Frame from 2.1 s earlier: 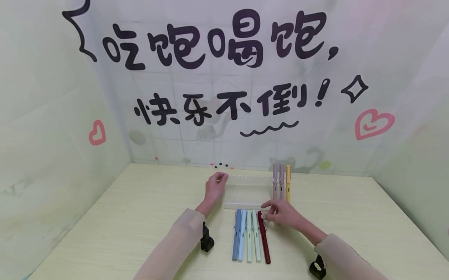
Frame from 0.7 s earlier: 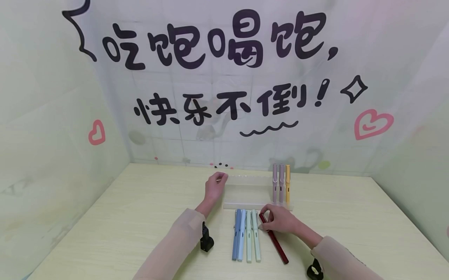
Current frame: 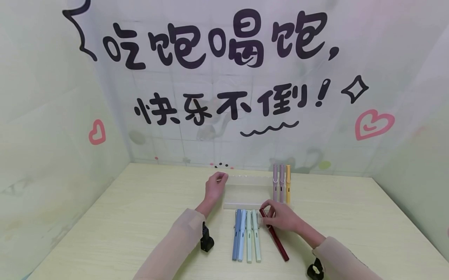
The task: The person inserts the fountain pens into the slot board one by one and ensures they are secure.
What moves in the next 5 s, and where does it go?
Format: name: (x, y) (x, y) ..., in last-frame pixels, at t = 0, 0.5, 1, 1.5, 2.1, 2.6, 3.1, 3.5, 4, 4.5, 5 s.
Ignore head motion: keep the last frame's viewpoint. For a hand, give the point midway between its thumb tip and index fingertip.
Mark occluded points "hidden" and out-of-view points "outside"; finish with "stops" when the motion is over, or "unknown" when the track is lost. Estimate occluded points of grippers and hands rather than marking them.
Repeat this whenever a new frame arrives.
dark red fountain pen: (274, 235) (272, 230) (271, 222) (271, 211) (274, 198) (277, 189) (277, 183) (274, 179) (271, 182) stops
right hand: (255, 215) (254, 209) (256, 201) (257, 190) (262, 178) (266, 170) (269, 165) (268, 163) (265, 167) (264, 169) (263, 171)

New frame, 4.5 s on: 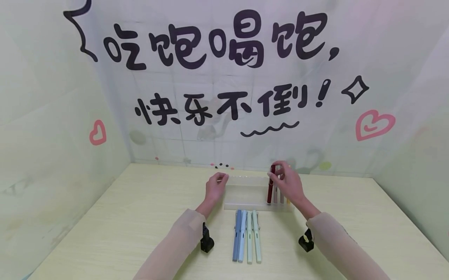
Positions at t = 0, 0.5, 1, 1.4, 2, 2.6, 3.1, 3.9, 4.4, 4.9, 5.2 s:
right hand: (264, 169) (263, 171) (266, 172) (265, 172) (264, 171) (263, 170) (262, 171) (252, 203) (247, 212) (246, 218) (246, 219)

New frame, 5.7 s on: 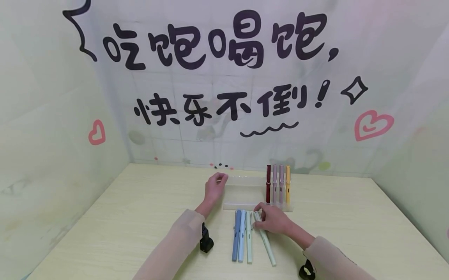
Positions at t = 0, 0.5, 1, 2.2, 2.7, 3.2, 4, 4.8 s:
mint green fountain pen: (265, 239) (267, 236) (267, 226) (270, 198) (268, 187) (267, 181) (265, 183) (263, 185)
right hand: (247, 218) (249, 215) (250, 205) (259, 175) (259, 166) (259, 162) (257, 165) (254, 169)

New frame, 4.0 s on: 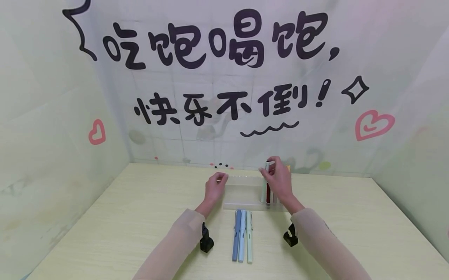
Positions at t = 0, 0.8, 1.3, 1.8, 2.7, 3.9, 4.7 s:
right hand: (257, 165) (254, 169) (257, 170) (257, 171) (257, 172) (247, 205) (243, 216)

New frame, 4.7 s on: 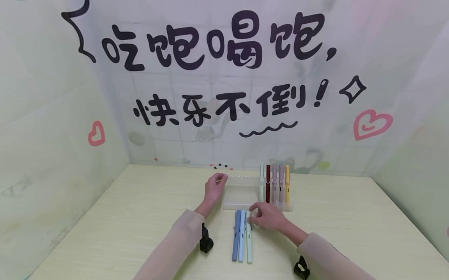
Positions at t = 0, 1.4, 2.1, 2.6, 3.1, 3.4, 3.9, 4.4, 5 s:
pale green fountain pen: (249, 237) (262, 237) (259, 223) (259, 210) (258, 198) (259, 192) (259, 184) (259, 181) (256, 184)
right hand: (242, 216) (244, 216) (245, 201) (246, 189) (248, 176) (249, 171) (251, 166) (253, 163) (249, 167)

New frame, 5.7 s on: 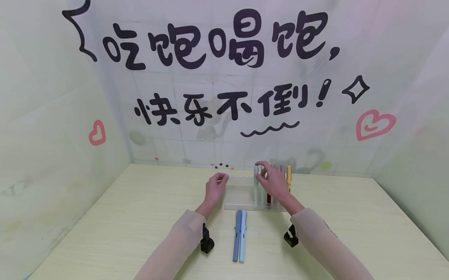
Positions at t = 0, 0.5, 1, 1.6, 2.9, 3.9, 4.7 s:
light blue fountain pen: (243, 236) (243, 236) (243, 236) (243, 236) (243, 236) (243, 236) (253, 239)
right hand: (249, 169) (250, 170) (250, 170) (251, 169) (245, 206) (237, 215) (239, 219)

